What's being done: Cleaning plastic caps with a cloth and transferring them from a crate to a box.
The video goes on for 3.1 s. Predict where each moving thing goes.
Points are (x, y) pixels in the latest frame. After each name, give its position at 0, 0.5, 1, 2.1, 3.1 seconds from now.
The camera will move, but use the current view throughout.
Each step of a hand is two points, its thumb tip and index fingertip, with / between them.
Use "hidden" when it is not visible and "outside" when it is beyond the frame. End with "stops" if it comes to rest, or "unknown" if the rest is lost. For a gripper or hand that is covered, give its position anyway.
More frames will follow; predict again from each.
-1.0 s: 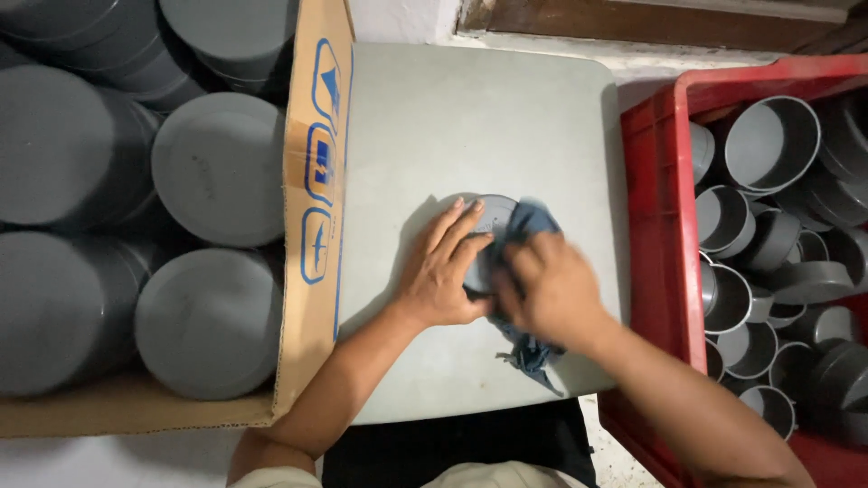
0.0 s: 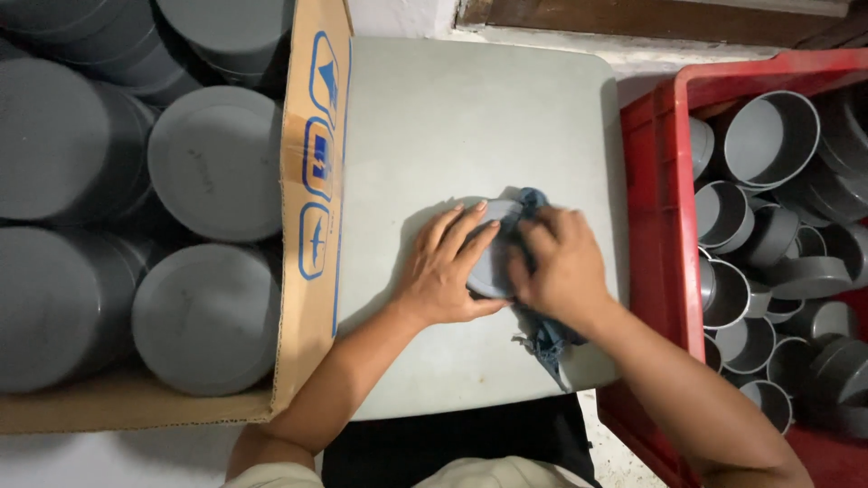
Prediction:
dark blue cloth: (537, 271) (535, 269) (537, 261) (540, 249) (553, 227)
left hand: (500, 300)/(499, 225) (499, 301)/(496, 245) (500, 309)/(497, 234) (496, 301)/(502, 221) (499, 296)/(495, 238)
right hand: (513, 253)/(522, 229) (510, 256)/(518, 221) (515, 252)/(526, 207) (497, 282)/(498, 230) (516, 268)/(507, 221)

